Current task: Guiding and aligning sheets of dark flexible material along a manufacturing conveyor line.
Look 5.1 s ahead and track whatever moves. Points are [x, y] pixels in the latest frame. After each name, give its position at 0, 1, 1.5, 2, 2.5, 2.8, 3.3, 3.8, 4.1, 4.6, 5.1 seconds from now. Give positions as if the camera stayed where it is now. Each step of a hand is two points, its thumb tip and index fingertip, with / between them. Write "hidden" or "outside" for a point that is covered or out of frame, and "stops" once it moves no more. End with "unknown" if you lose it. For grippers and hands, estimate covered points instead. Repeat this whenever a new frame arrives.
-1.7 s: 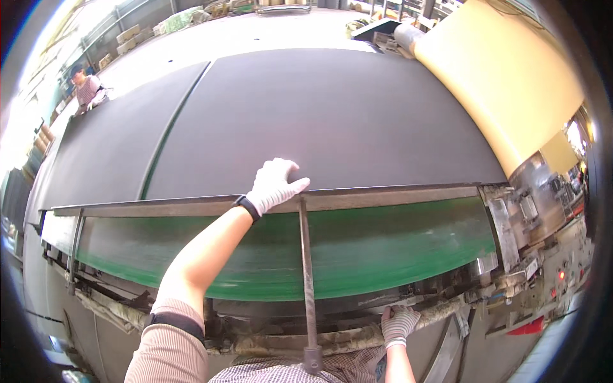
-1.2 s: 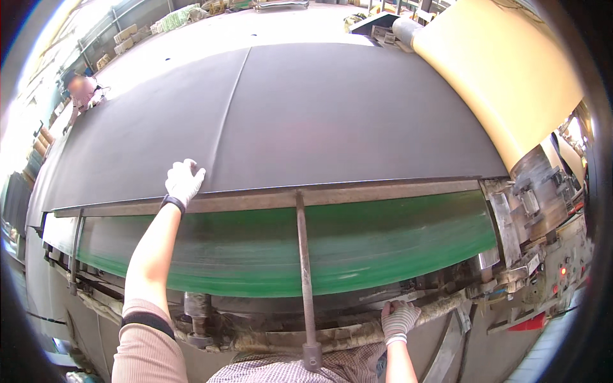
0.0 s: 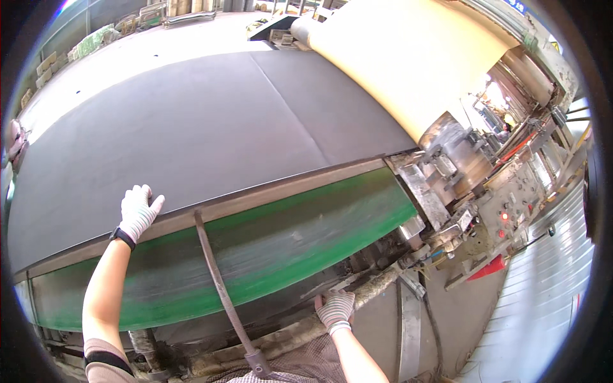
dark flexible sheet: [163, 139] [248, 127] [248, 128] [253, 126] [253, 124] [253, 124] [253, 124] [253, 124] [253, 124] hidden hidden
dark flexible sheet: hidden hidden hidden [67, 153] [61, 174] [65, 177] [107, 152] [168, 143] [213, 133] [240, 126] [242, 124]
left hand: [157, 200]/[146, 197] [181, 194]/[170, 185] [121, 194]/[113, 184] [184, 194]/[175, 185] [100, 198]/[85, 194] [119, 208]/[108, 203] [170, 188]/[159, 172] [132, 208]/[123, 194] [163, 195]/[158, 178] [121, 208]/[114, 199] [186, 189]/[183, 179]

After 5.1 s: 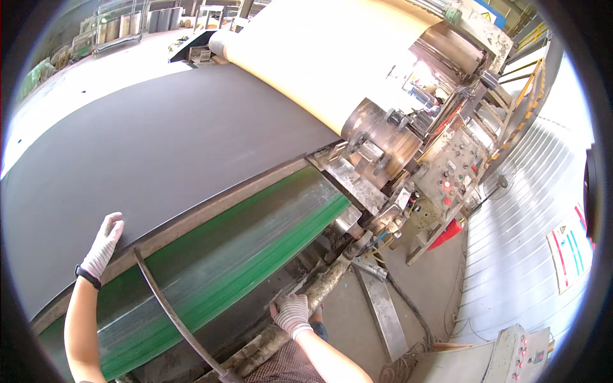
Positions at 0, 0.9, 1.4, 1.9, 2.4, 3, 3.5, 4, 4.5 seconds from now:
dark flexible sheet: [158, 153] [123, 168] [151, 150] [151, 150] [151, 150] [151, 150] hidden hidden hidden
dark flexible sheet: hidden hidden hidden [31, 227] [76, 197] [135, 161] [162, 152] [159, 150] [172, 148]
left hand: [121, 229]/[116, 219] [99, 248]/[84, 232] [66, 266]/[64, 267] [66, 263]/[59, 257] [99, 250]/[96, 247] [70, 259]/[68, 263] [56, 247]/[51, 246] [105, 236]/[96, 234] [79, 237]/[73, 232]

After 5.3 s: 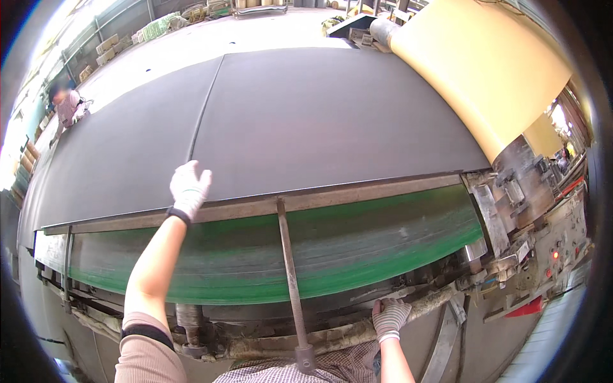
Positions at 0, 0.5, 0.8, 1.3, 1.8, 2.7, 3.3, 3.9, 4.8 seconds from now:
dark flexible sheet: [120, 148] [180, 133] [223, 121] [271, 115] [308, 115] [317, 117] [291, 119] [327, 116] [327, 116]
dark flexible sheet: hidden hidden hidden hidden hidden hidden [83, 159] [117, 147] [183, 124]
left hand: [209, 173]/[197, 164] [249, 183]/[241, 176] [196, 174]/[192, 160] [212, 176]/[206, 176] [191, 168]/[187, 164] [185, 174]/[181, 169] [269, 196]/[265, 185] [197, 184]/[190, 182] [205, 186]/[196, 188]

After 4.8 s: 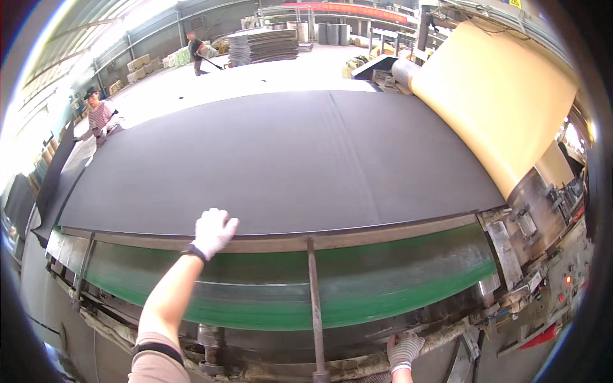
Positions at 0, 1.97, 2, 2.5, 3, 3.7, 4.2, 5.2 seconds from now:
dark flexible sheet: [220, 163] [265, 163] [269, 162] [302, 160] [335, 157] [335, 157] hidden hidden
dark flexible sheet: [56, 177] [56, 177] [56, 177] [56, 177] [129, 186] [181, 176] [215, 172] [245, 168]
left hand: [233, 220]/[223, 221] [290, 223]/[277, 225] [294, 227]/[282, 227] [215, 226]/[204, 215] [222, 220]/[215, 224] [201, 224]/[192, 226] [279, 230]/[267, 227] [290, 228]/[283, 214]

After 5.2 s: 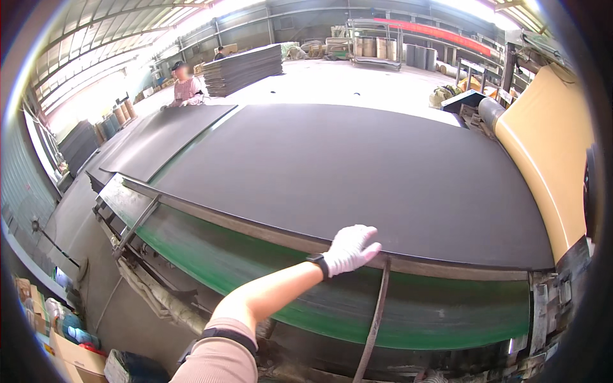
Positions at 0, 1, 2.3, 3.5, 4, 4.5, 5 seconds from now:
dark flexible sheet: [350, 177] [384, 178] [473, 197] hidden hidden hidden hidden
dark flexible sheet: [163, 139] [163, 139] [307, 165] [343, 173] [364, 178] [367, 178] [393, 188]
left hand: [375, 244]/[371, 229] [359, 244]/[356, 227] [273, 205]/[265, 203] [376, 246]/[357, 236] [298, 210]/[283, 205] [360, 240]/[346, 234] [310, 224]/[303, 209]

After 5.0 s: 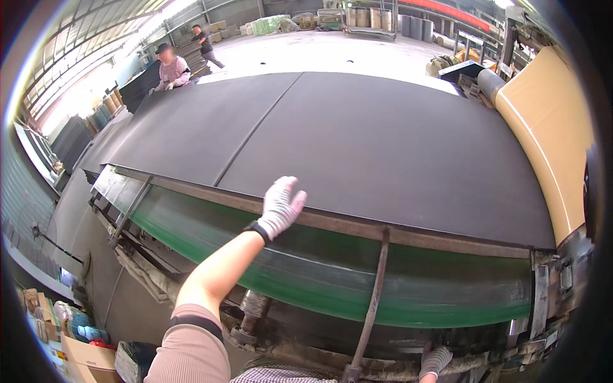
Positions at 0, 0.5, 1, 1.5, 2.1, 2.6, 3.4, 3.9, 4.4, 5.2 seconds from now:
dark flexible sheet: [388, 148] [486, 160] [486, 160] [486, 160] hidden hidden hidden hidden hidden hidden
dark flexible sheet: [192, 124] [221, 128] [263, 134] [284, 138] [327, 139] [334, 141] [368, 142] [392, 145] [428, 156] [428, 156]
dark flexible sheet: hidden hidden hidden [105, 120] [105, 120] [105, 120] [105, 120] [105, 120] [231, 128] [260, 134]
left hand: [303, 194]/[294, 179] [281, 181]/[272, 187] [278, 179]/[273, 175] [338, 199]/[326, 200] [334, 199]/[322, 195] [341, 186]/[334, 178] [374, 206]/[366, 199] [348, 206]/[337, 201] [274, 179]/[269, 176] [282, 183]/[272, 183]

